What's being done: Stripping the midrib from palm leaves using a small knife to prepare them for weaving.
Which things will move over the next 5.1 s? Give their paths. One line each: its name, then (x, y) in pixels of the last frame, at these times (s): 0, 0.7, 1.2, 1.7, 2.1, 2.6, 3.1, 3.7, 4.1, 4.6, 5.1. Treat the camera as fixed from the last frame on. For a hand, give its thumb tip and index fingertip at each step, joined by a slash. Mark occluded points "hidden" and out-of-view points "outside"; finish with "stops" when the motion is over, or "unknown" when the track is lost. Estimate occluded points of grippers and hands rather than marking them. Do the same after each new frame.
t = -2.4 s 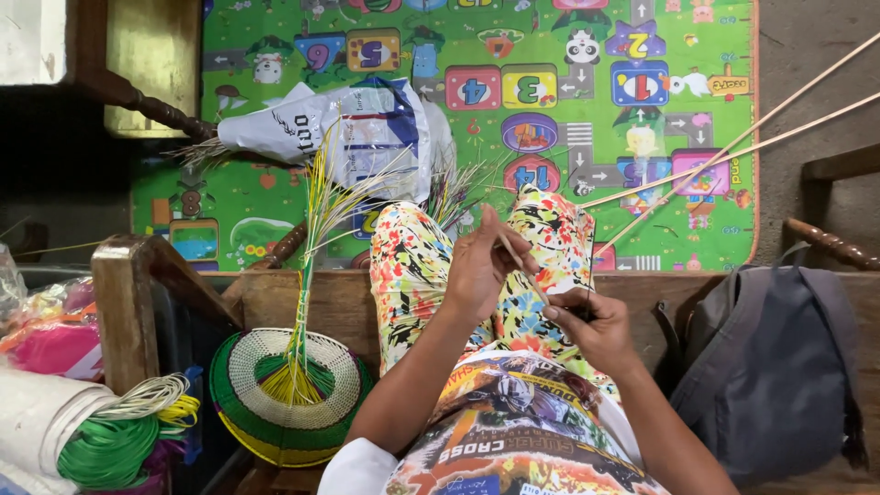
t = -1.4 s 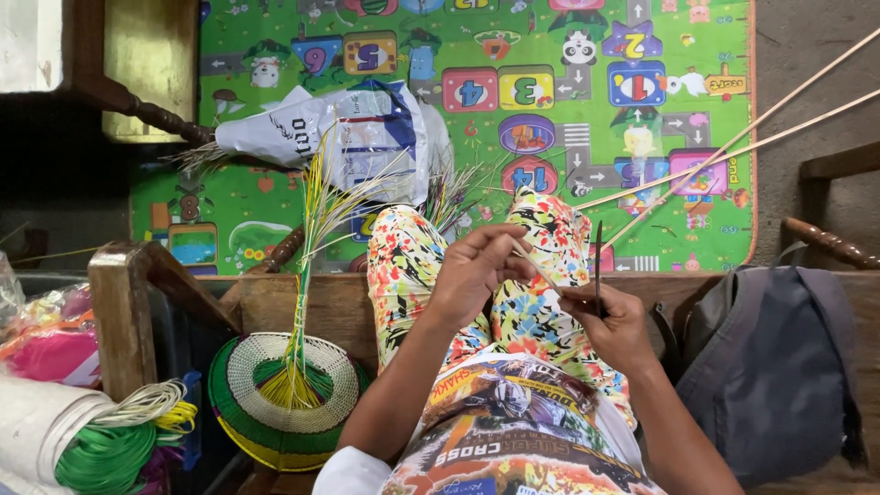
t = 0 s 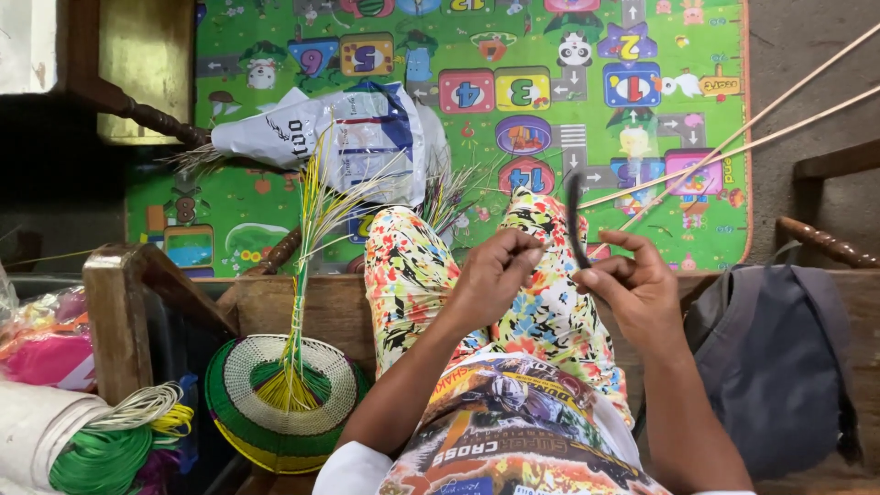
small knife with dark curved blade: (582, 257) (553, 268) (553, 270) (550, 272) (549, 273) (553, 271) (548, 273) (554, 270) stops
short thin palm strip: (540, 249) (538, 279) stops
left hand: (534, 255)/(541, 249) (562, 285)/(561, 282) (560, 285)/(553, 286) (561, 287)/(549, 290) (564, 286)/(553, 289) (563, 284)/(549, 291) stops
right hand: (585, 276)/(604, 234) (568, 289)/(573, 258) (566, 289)/(568, 265) (566, 291)/(563, 263) (567, 295)/(564, 263) (568, 290)/(563, 270) (566, 294)/(562, 265) stops

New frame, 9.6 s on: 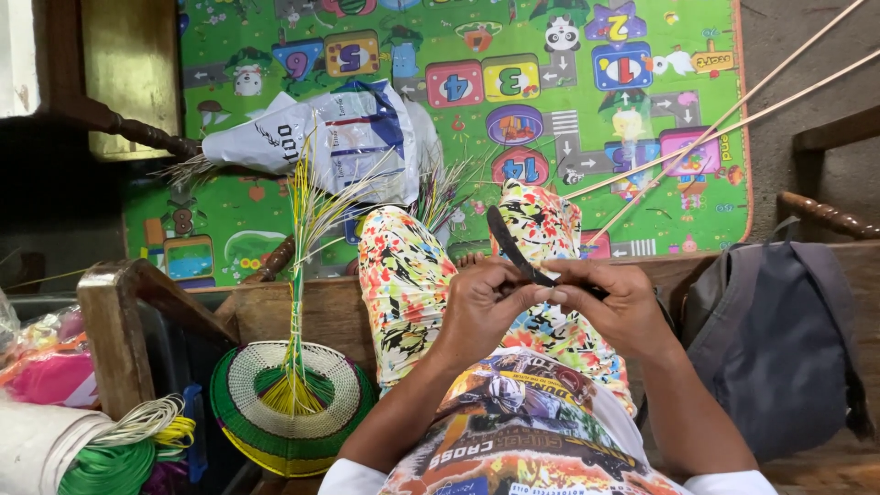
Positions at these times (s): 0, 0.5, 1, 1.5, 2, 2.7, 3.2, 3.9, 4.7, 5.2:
small knife with dark curved blade: (533, 272) (533, 273) (529, 269) (535, 267) (610, 235) (609, 245) (606, 265) (603, 292) (602, 292) (642, 241)
short thin palm strip: (527, 285) (526, 285) (523, 281) (526, 279) (523, 262) (511, 260) (509, 263) (528, 266) (539, 269) (514, 249)
left hand: (548, 288)/(535, 290) (549, 290)/(538, 290) (546, 284)/(535, 280) (551, 285)/(534, 283) (528, 268)/(534, 249) (521, 264)/(528, 243) (468, 212)/(469, 206) (460, 232)/(504, 227) (493, 230)/(509, 233) (525, 248)/(527, 237)
right hand: (555, 293)/(548, 267) (552, 292)/(547, 269) (551, 289)/(545, 258) (552, 285)/(546, 266) (611, 239)/(608, 206) (604, 250)/(606, 215) (540, 293)/(541, 265) (552, 298)/(558, 290) (560, 291)/(563, 288) (639, 250)/(641, 240)

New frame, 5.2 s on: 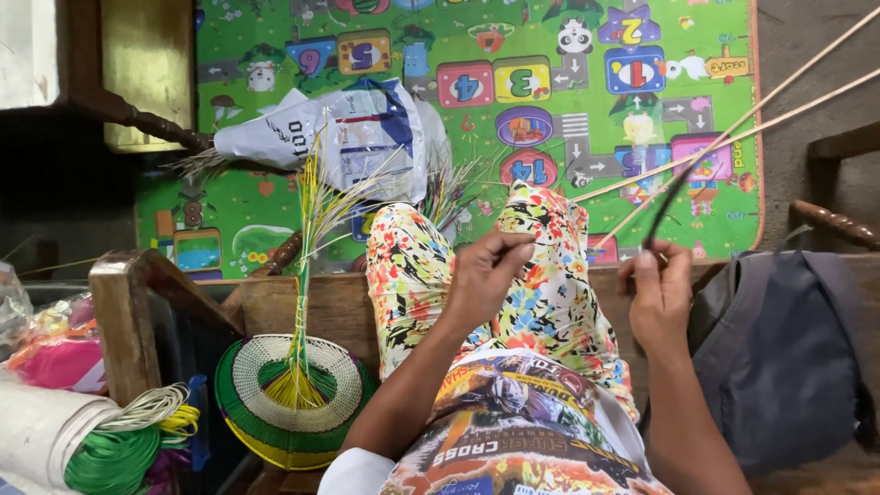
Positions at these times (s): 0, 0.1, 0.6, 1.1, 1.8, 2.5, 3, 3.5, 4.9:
small knife with dark curved blade: (649, 245) (622, 248) (559, 263) (549, 267) (550, 269) (553, 267) (552, 267) (563, 260) (552, 265)
short thin palm strip: (520, 249) (529, 252) (538, 267) (537, 273) stops
left hand: (531, 248)/(533, 238) (537, 255)/(542, 242) (543, 269)/(546, 263) (543, 272)/(545, 271) (552, 279)/(549, 277) (556, 277)/(552, 275) (555, 278)/(552, 277) (561, 276)/(557, 266) (556, 281)/(552, 269)
right hand: (646, 254)/(648, 244) (622, 260)/(632, 242) (572, 282)/(570, 257) (561, 285)/(556, 266) (567, 292)/(562, 270) (569, 288)/(562, 262) (571, 287)/(563, 266) (574, 283)/(568, 260) (566, 287)/(563, 256)

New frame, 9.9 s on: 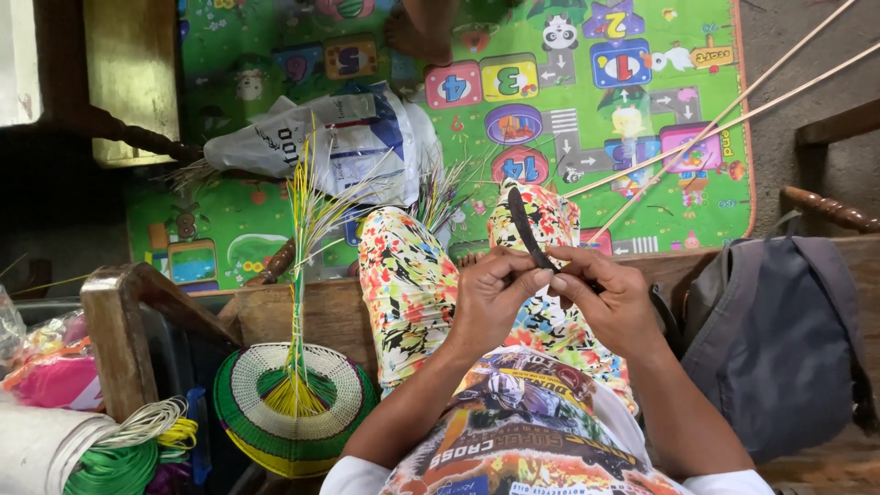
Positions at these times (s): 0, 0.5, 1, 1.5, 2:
small knife with dark curved blade: (542, 258) (541, 258) (541, 257) (540, 259) (634, 242)
short thin palm strip: (529, 269) (529, 270) (529, 269) (527, 269) (499, 323)
left hand: (549, 273)/(543, 265) (549, 272)/(540, 270) (548, 271)/(537, 265) (546, 272)/(538, 263) (533, 268)/(532, 238)
right hand: (557, 278)/(553, 250) (557, 279)/(552, 254) (556, 278)/(551, 253) (553, 278)/(548, 252) (622, 218)/(621, 248)

